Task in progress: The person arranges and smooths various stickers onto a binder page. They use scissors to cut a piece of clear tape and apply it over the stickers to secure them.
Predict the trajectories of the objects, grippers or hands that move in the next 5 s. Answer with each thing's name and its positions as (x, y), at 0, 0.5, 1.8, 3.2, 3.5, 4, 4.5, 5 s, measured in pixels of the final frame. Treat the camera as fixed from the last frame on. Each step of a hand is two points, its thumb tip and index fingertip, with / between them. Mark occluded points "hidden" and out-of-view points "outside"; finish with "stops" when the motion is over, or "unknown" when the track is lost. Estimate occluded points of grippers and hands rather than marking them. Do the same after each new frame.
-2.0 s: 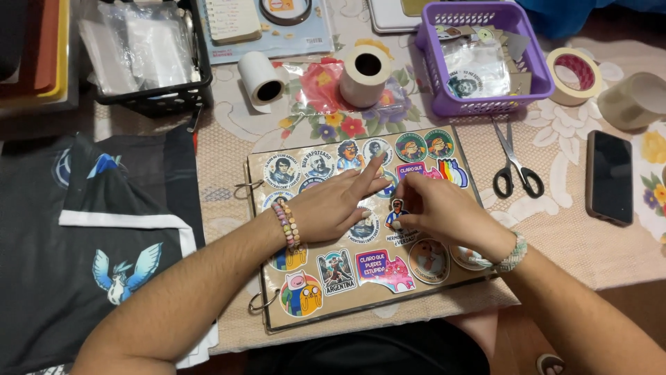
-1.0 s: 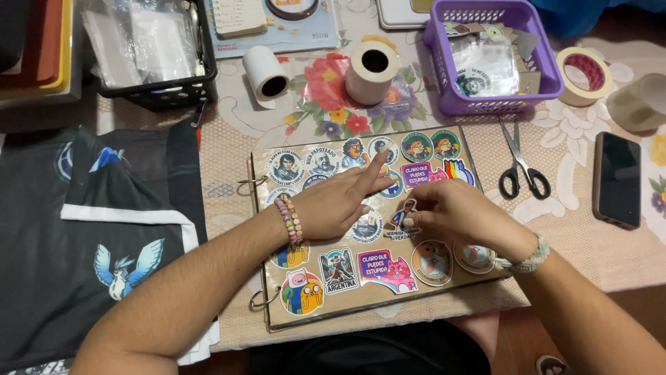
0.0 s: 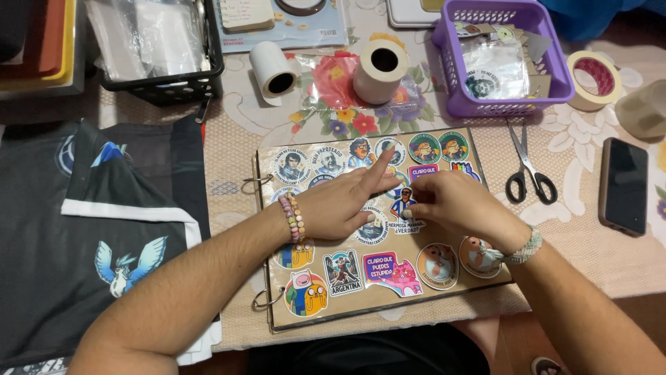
Argentina tango sticker: (342, 272) (342, 272) (342, 272) (342, 272) (345, 278) (346, 279) (344, 290) (344, 290)
left hand: (371, 212)/(392, 150) (371, 216)/(389, 145) (370, 218)/(390, 142) (307, 275)/(315, 170) (307, 264)/(317, 172) (315, 285)/(325, 181) (312, 289)/(326, 186) (306, 284)/(327, 186)
right hand: (412, 213)/(416, 207) (408, 212)/(409, 205) (400, 214)/(422, 190) (353, 279)/(351, 257) (348, 266)/(349, 256) (355, 270)/(361, 266) (348, 278)/(360, 277) (344, 286)/(357, 264)

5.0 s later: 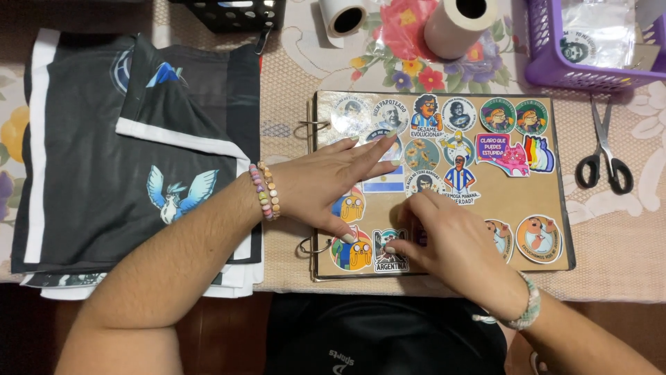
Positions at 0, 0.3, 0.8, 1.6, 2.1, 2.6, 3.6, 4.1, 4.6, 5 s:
pink cat speech-bubble sticker: (439, 241) (439, 241) (434, 240) (437, 249) (435, 245) (461, 250) stops
round hamster sticker: (497, 241) (497, 241) (497, 241) (497, 241) (497, 241) (497, 241) (486, 253) (492, 246) stops
left hand: (348, 240)/(390, 139) (358, 245)/(392, 138) (409, 272)/(463, 172) (403, 268)/(460, 165) (403, 268)/(461, 166) (462, 268)/(524, 189) (459, 274)/(514, 187) (455, 275)/(509, 189) (478, 259)/(516, 175) (507, 256)/(559, 180)
right hand: (388, 247)/(405, 227) (441, 211)/(463, 178) (436, 255)/(442, 226) (436, 244)/(445, 245) (414, 243)/(441, 219) (491, 259)/(501, 222) (477, 247)/(488, 245) (488, 258)/(526, 203) (531, 254)/(540, 221) (536, 242)/(540, 237)

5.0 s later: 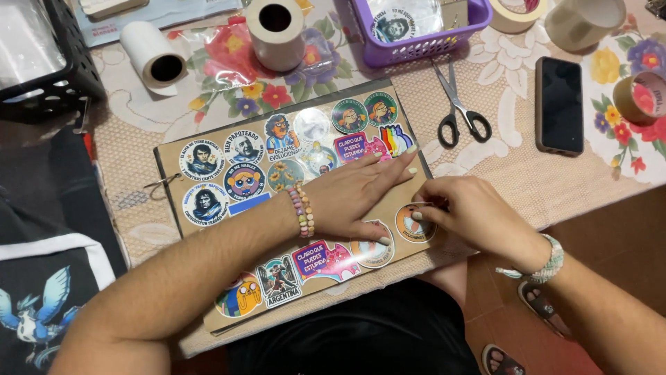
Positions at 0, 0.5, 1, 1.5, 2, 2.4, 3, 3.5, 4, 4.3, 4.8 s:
left hand: (389, 241)/(407, 155) (389, 238)/(409, 155) (391, 233)/(406, 151) (393, 232)/(408, 148) (397, 197)/(404, 112) (315, 131)/(378, 72) (305, 137)/(353, 25) (314, 134)/(333, 127) (335, 114)/(342, 141) (326, 149)/(338, 143) (328, 101)/outside
right hand: (418, 215)/(421, 209) (424, 217)/(428, 216) (415, 212)/(421, 213) (411, 210)/(441, 159) (412, 175)/(444, 123) (425, 45)/(409, 30) (381, 26)/(383, 15) (390, 104)/(386, 103) (364, 120)/(365, 125) (356, 120)/(354, 124) (353, 115)/(349, 86)

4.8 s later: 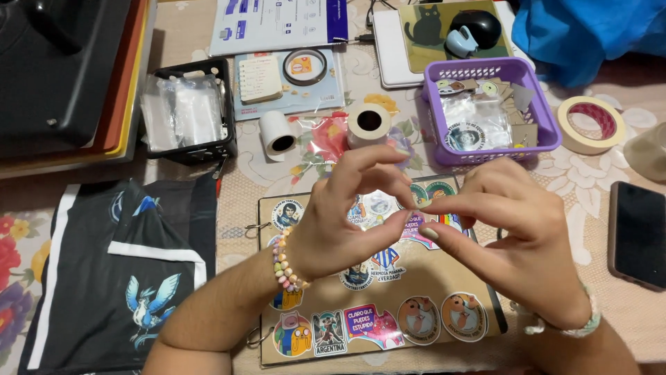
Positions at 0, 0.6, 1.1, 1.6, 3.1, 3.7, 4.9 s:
round panda and bears sticker: hidden hidden hidden hidden (410, 214) (326, 285) (325, 314)
left hand: (408, 213)/(402, 156) (403, 221)/(411, 155) (337, 187)/(361, 128) (241, 153)/(257, 80) (388, 201)/(393, 203) (322, 285)/(308, 294) (300, 329)/(314, 315)
right hand: (425, 225)/(425, 206) (433, 216)/(418, 220) (594, 152)/(590, 99) (454, 103)/(441, 79) (450, 228)/(426, 217) (336, 280)/(333, 272) (365, 362)/(348, 340)

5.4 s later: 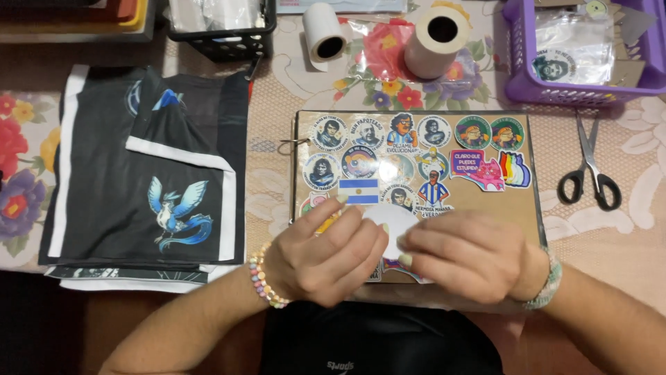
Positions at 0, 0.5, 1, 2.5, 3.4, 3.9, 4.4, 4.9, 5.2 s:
round panda and bears sticker: (389, 229) (440, 186) (372, 211) (357, 222) (365, 226) stops
left hand: (376, 253)/(383, 237) (416, 181)/(411, 178) (352, 260)/(341, 246) (359, 261)/(346, 251) (370, 236)/(353, 234) (407, 195)/(402, 190) (407, 191)/(405, 189) (402, 193)/(403, 190) (399, 192)/(399, 190)
right hand: (426, 276)/(409, 257) (453, 187)/(475, 177) (382, 205)/(383, 192) (353, 221)/(367, 198) (527, 159)/(535, 148) (609, 94)/(613, 90) (530, 61)/(535, 54) outside outside

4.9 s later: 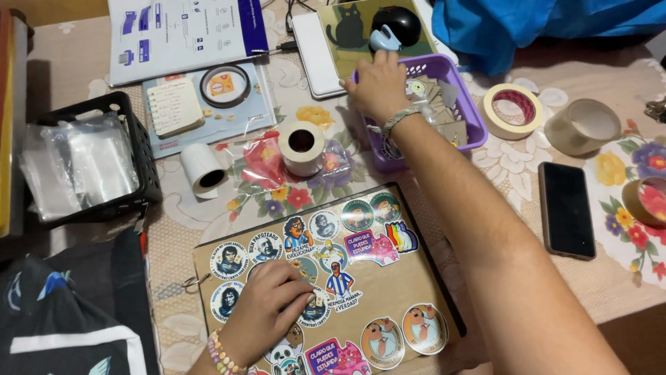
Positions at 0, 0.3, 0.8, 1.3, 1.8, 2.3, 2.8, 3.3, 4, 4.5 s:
black-handled scissors: (463, 209) (463, 209) (463, 209) (463, 209) (463, 209) (463, 209) (463, 209) (463, 209) (467, 210) (484, 230)
clear tape roll: (583, 127) (583, 127) (579, 125) (440, 150) (419, 171) (396, 190) (372, 195) (342, 249) (342, 278) (325, 286)
left hand: (310, 296)/(312, 291) (309, 295)/(310, 291) (309, 295)/(312, 285) (313, 261)/(322, 242) (343, 266)/(321, 216) (330, 252)/(320, 240) (316, 241)/(310, 238) (302, 246)/(313, 227) (323, 245)/(338, 259) (355, 230)/(341, 247)
right hand: (338, 81)/(360, 78) (425, 47)/(454, 59) (568, 155)/(578, 133) (447, 213)/(437, 200) (405, 245)/(393, 231) (394, 254)/(379, 237) (381, 247)/(380, 238) (335, 251)/(353, 243) (472, 230)/(477, 204) (495, 260)/(482, 227)

